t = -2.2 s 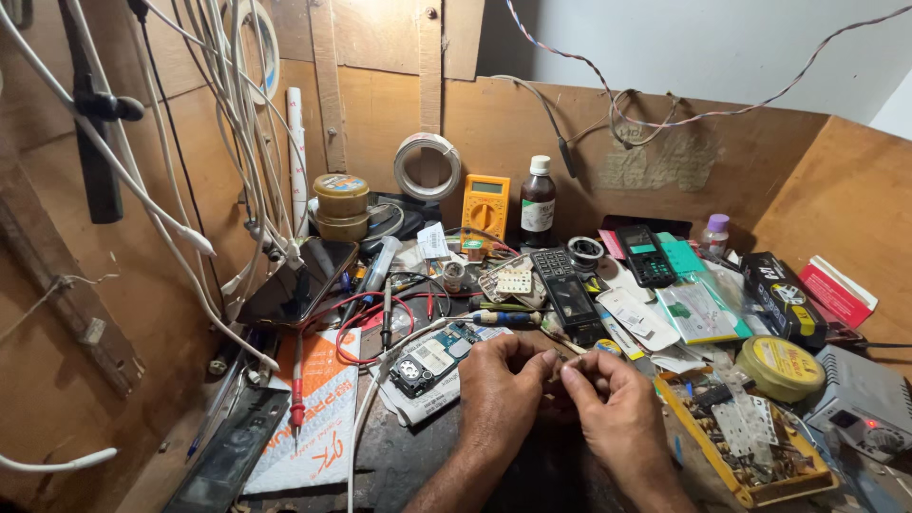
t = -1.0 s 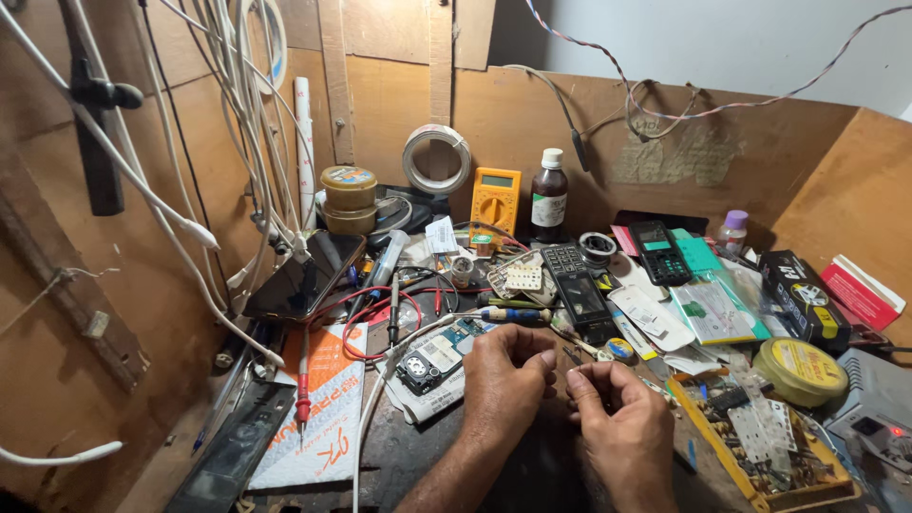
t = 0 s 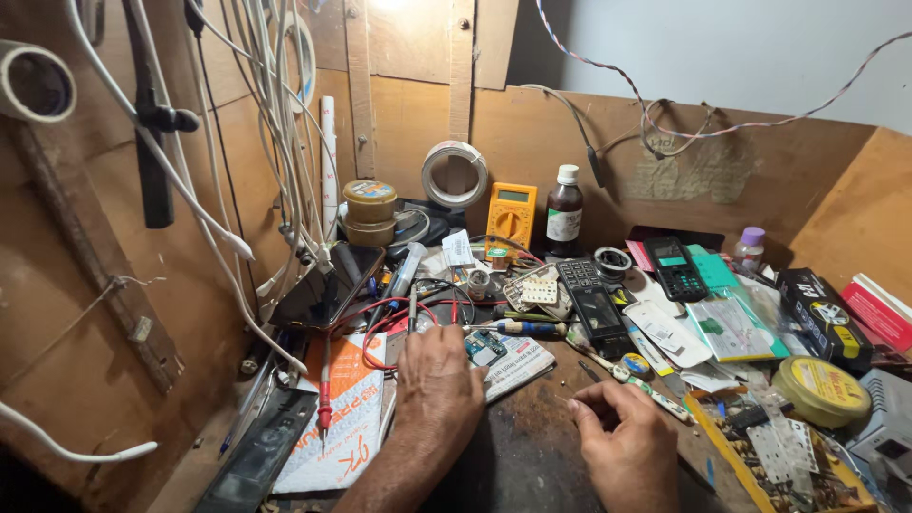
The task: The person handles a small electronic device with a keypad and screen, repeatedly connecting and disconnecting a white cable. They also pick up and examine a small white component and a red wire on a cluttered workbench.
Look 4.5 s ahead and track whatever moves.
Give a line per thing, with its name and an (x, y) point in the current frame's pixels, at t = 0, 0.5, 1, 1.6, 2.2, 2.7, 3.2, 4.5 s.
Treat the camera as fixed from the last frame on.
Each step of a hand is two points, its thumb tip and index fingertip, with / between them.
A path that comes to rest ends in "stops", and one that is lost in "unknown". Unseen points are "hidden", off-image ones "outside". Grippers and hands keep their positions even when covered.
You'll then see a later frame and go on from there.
left hand: (479, 368)/(459, 340) (493, 378)/(479, 338) (487, 371)/(476, 350) stops
right hand: (575, 405)/(584, 400) (569, 367)/(578, 364) (520, 342)/(524, 336) (516, 346)/(517, 340) (518, 345)/(517, 339) (515, 346)/(515, 338) (515, 348)/(515, 340) (539, 347)/(541, 340)

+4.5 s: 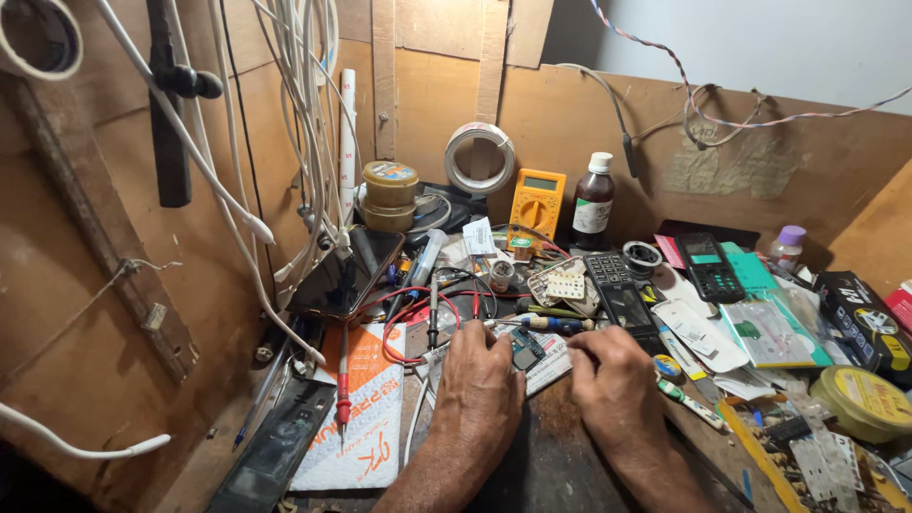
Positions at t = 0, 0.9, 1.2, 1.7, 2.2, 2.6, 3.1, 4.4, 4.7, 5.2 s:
opened keypad phone circuit board: (519, 352) (505, 369) (505, 369) (505, 369) (510, 351) (492, 329) (483, 308) (490, 298) stops
white charging cable: (419, 408) (398, 496) (421, 356) (571, 394) (571, 433) (571, 439) (567, 455) (553, 446) stops
left hand: (519, 376)/(507, 351) (413, 393)/(415, 377) (421, 362)/(404, 330) (571, 411)/(544, 394) (498, 396)/(462, 361) (488, 296)/(483, 312) (494, 314)/(449, 290) (504, 308)/(443, 270) (506, 306)/(448, 269) (505, 306)/(449, 261)
right hand: (573, 349)/(574, 342) (587, 346)/(597, 332) (585, 338)/(594, 329) (580, 330)/(562, 336) (591, 327)/(570, 335) (582, 331)/(573, 331) (548, 353)/(549, 345) (550, 349)/(545, 346) (546, 344)/(538, 348) (543, 347)/(534, 350)

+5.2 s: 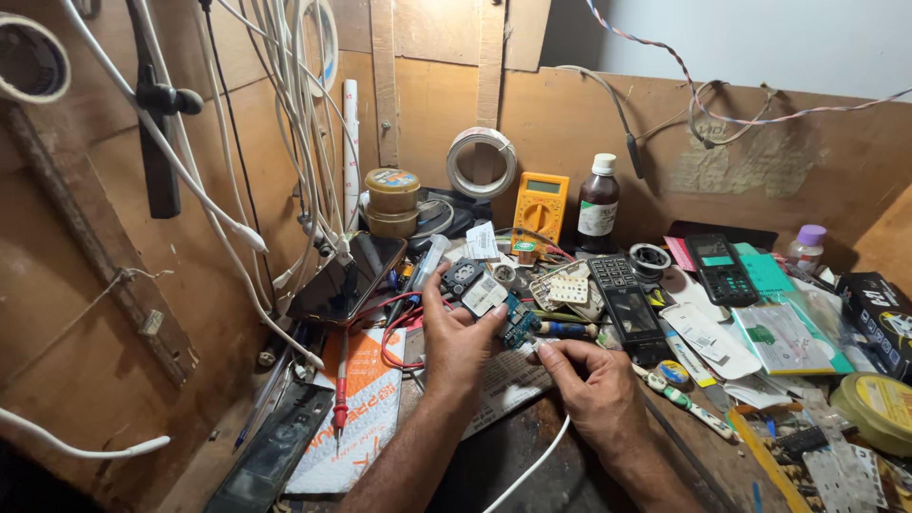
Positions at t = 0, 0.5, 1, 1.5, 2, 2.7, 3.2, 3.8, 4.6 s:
white charging cable: (549, 449) (545, 444) (543, 443) (548, 449) (535, 432) (541, 438) (545, 449) (545, 447) (550, 442)
left hand: (502, 310)/(447, 265) (502, 303)/(447, 263) (502, 309)/(449, 279) (503, 312)/(450, 270) (499, 308)/(446, 273) (500, 314)/(448, 283) (501, 314)/(453, 272) (500, 316)/(447, 275) (502, 316)/(448, 282)

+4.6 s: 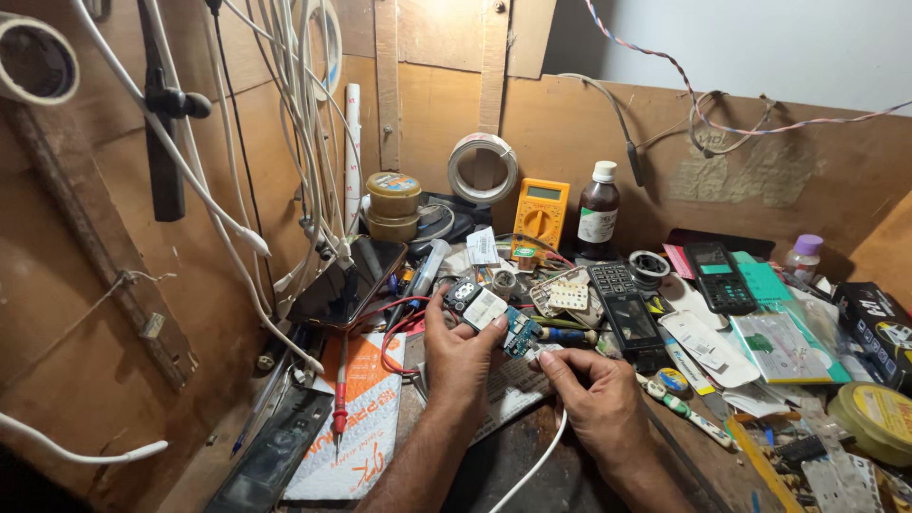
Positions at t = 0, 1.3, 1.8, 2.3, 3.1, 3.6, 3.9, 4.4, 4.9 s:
white charging cable: (550, 449) (544, 462) (545, 456) (546, 454) (551, 454) (543, 466) (547, 468) (546, 469) (556, 447)
left hand: (503, 322)/(450, 287) (506, 324)/(450, 282) (504, 326)/(448, 279) (504, 324)/(448, 277) (505, 310)/(483, 290) (498, 299)/(499, 298) (491, 304)/(503, 285) (496, 305)/(504, 283) (513, 313)/(508, 298)
right hand: (544, 358)/(536, 363) (536, 363)/(545, 354) (537, 367)/(543, 354) (537, 368)/(544, 356) (544, 363)/(545, 361) (542, 367)/(548, 354) (537, 375)/(545, 361) (534, 374)/(543, 365) (547, 359)/(546, 367)

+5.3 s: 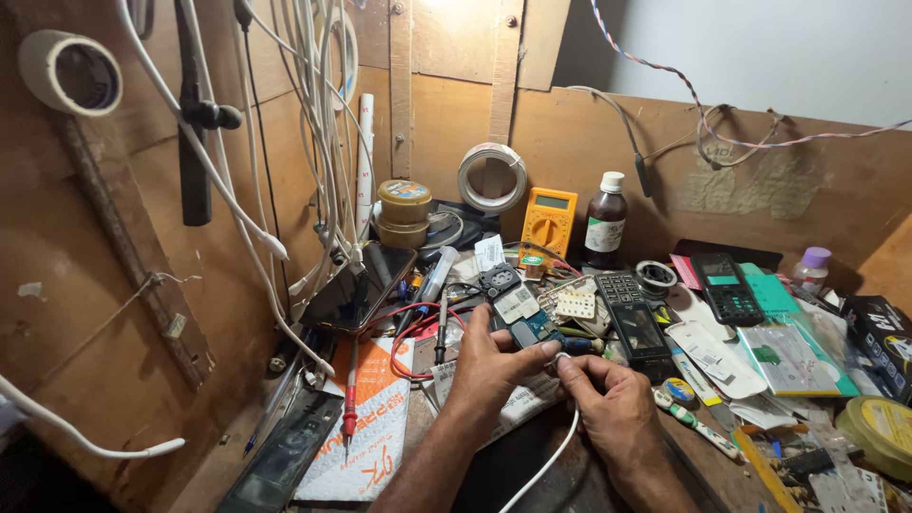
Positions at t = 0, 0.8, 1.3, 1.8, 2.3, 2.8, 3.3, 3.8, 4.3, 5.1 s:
opened keypad phone circuit board: (519, 311) (515, 303) (525, 294) (528, 232) (458, 214) (458, 289) (503, 380) (506, 396) (512, 383) (532, 403)
white charging cable: (561, 449) (559, 447) (562, 441) (557, 444) (473, 376) (429, 396) (381, 417) stops
blue-handled screwdriver: (577, 345) (577, 345) (577, 345) (577, 345) (577, 345) (577, 345) (577, 345) (565, 383) (613, 402) (631, 408)
small metal shield cover: (523, 333) (519, 326) (527, 318) (528, 259) (460, 246) (459, 317) hidden hidden hidden hidden
left hand: (551, 347)/(516, 317) (550, 340)/(489, 302) (558, 334)/(502, 290) (556, 275)/(511, 241) (499, 256)/(459, 221) (496, 318)/(447, 285) (511, 425)/(499, 394) (511, 436)/(490, 398) (518, 456)/(468, 371) (500, 414)/(499, 386)
right hand: (562, 361)/(552, 373) (556, 360)/(550, 371) (563, 354)/(556, 356) (549, 350)/(550, 356) (529, 286)/(530, 299) (476, 260)/(471, 256) (576, 353)/(560, 351) (561, 377)/(557, 351) (621, 399)/(624, 378) (619, 398)/(639, 378)

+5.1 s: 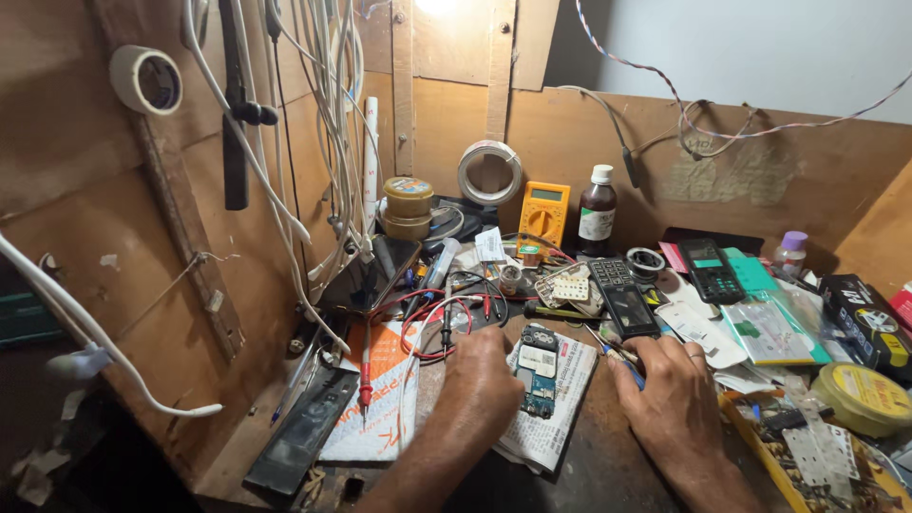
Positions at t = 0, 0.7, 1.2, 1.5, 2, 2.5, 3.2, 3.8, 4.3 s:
opened keypad phone circuit board: (536, 370) (544, 351) (544, 346) (561, 354) (572, 352) (558, 350) (539, 349) stops
blue-handled screwdriver: (623, 363) (623, 363) (627, 363) hidden hidden hidden (681, 393) hidden hidden
small metal shield cover: hidden hidden hidden hidden (553, 346) (537, 337) stops
left hand: (507, 381)/(505, 357) (528, 375)/(519, 353) (535, 350)/(517, 326) (552, 359)/(545, 348) (530, 337)/(540, 339) (528, 355)/(518, 328) stops
right hand: (614, 364)/(632, 346) (611, 358)/(620, 342) (612, 358)/(622, 340) (601, 340)/(606, 333) (611, 331)/(608, 328) (601, 329)/(605, 317) (553, 325)/(548, 323) (544, 321)/(547, 327) (542, 323)/(544, 332)

